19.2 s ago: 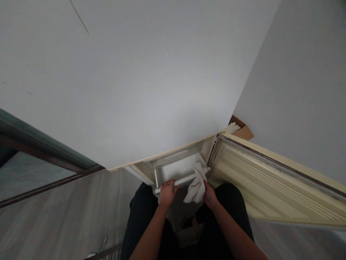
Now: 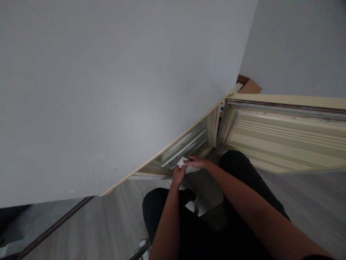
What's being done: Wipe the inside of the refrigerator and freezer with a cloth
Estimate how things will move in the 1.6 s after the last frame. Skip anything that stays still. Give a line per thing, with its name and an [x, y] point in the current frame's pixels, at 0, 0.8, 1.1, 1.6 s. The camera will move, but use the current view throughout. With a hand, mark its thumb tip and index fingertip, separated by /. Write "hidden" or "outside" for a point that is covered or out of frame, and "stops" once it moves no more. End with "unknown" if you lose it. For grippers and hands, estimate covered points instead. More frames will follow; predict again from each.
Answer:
white cleaning cloth: [186, 165] [183, 177] [181, 172] [185, 176]
left hand: [186, 164]/[187, 164] [189, 179]/[181, 173] [183, 172]/[181, 173] [185, 177]/[180, 169]
right hand: [185, 163]/[188, 165] [187, 177]/[187, 170] [186, 180]/[181, 167] [186, 173]/[181, 166]

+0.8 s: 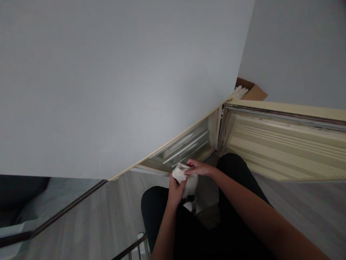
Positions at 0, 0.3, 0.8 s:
left hand: [186, 176]/[180, 170] [182, 169]/[180, 170] [183, 174]/[180, 166]
right hand: [185, 174]/[186, 168] [184, 177]/[180, 164] [185, 170]/[181, 163]

